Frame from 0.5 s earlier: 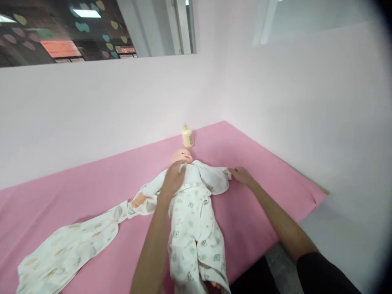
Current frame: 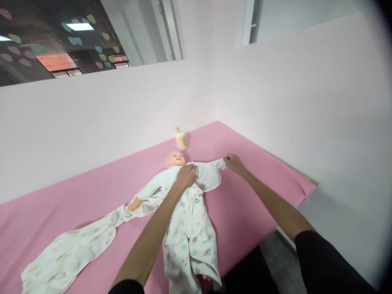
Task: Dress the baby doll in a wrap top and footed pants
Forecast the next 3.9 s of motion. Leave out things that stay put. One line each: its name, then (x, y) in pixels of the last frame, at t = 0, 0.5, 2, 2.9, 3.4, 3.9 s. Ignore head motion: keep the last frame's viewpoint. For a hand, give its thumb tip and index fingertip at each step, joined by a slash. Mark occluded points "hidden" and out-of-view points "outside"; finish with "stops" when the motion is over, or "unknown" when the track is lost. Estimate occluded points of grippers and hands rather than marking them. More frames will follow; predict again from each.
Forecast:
white wrap top: (208, 175) (212, 175) (217, 180) stops
left hand: (195, 175)/(196, 170) (198, 175)/(198, 169) (210, 173)/(211, 170) (209, 167)/(211, 166) (211, 170)/(211, 168) (215, 172)/(213, 167)
right hand: (226, 159)/(227, 163) (237, 158)/(236, 161) (224, 165)/(225, 167) (216, 161)/(217, 166) (229, 159)/(231, 163) (233, 161)/(230, 164)

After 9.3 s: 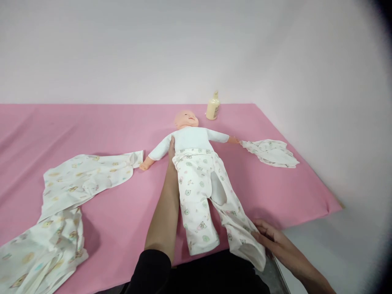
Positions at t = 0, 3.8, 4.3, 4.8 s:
green-print baby pants: (207, 192) hidden hidden outside

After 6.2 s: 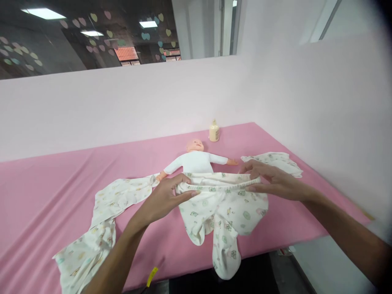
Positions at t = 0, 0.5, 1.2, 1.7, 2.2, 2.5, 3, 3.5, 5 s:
green-print baby pants: (223, 209) (231, 153) (242, 185) (252, 165) (266, 183) (259, 216) (249, 205) (253, 210) hidden
left hand: (196, 192)/(192, 191) (175, 130)/(159, 146) (265, 139)/(257, 152) (244, 164)/(230, 128) (254, 196)/(258, 193) (248, 188)/(248, 179) (252, 192)/(252, 190) (243, 209)/(236, 191) (196, 194)/(195, 183)
right hand: (249, 190)/(247, 186) (287, 114)/(307, 118) (255, 153)/(251, 145) (265, 129)/(264, 129) (279, 116)/(273, 109) (262, 164)/(259, 160) (269, 218)/(248, 181) (260, 195)/(249, 194) unknown

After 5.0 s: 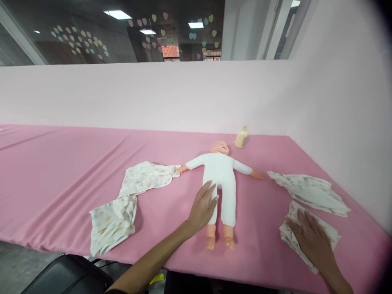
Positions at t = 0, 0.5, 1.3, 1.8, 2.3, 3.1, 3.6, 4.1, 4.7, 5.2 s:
yellow-print wrap top: (146, 176) (146, 176) (146, 176) (143, 171) (177, 172) (195, 234) (208, 202) (227, 174) (215, 183) (210, 178)
left hand: (217, 196)/(216, 185) (218, 200)/(216, 184) (166, 180)/(166, 170) (138, 169)/(135, 168) (164, 161)/(164, 159) (200, 191)/(195, 190) (177, 183)/(180, 181) (162, 166)/(162, 165) (233, 208)/(228, 215) (192, 162)/(203, 175)

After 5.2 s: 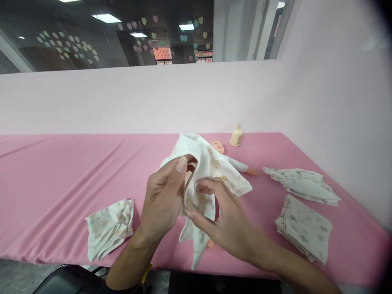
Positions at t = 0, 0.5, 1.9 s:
yellow-print wrap top: (202, 176) (198, 217) (183, 264)
left hand: (186, 162)/(197, 174) (191, 193)/(183, 169) (123, 223)/(130, 226)
right hand: (191, 215)/(197, 189) (212, 206)/(215, 212) (242, 253)/(257, 227)

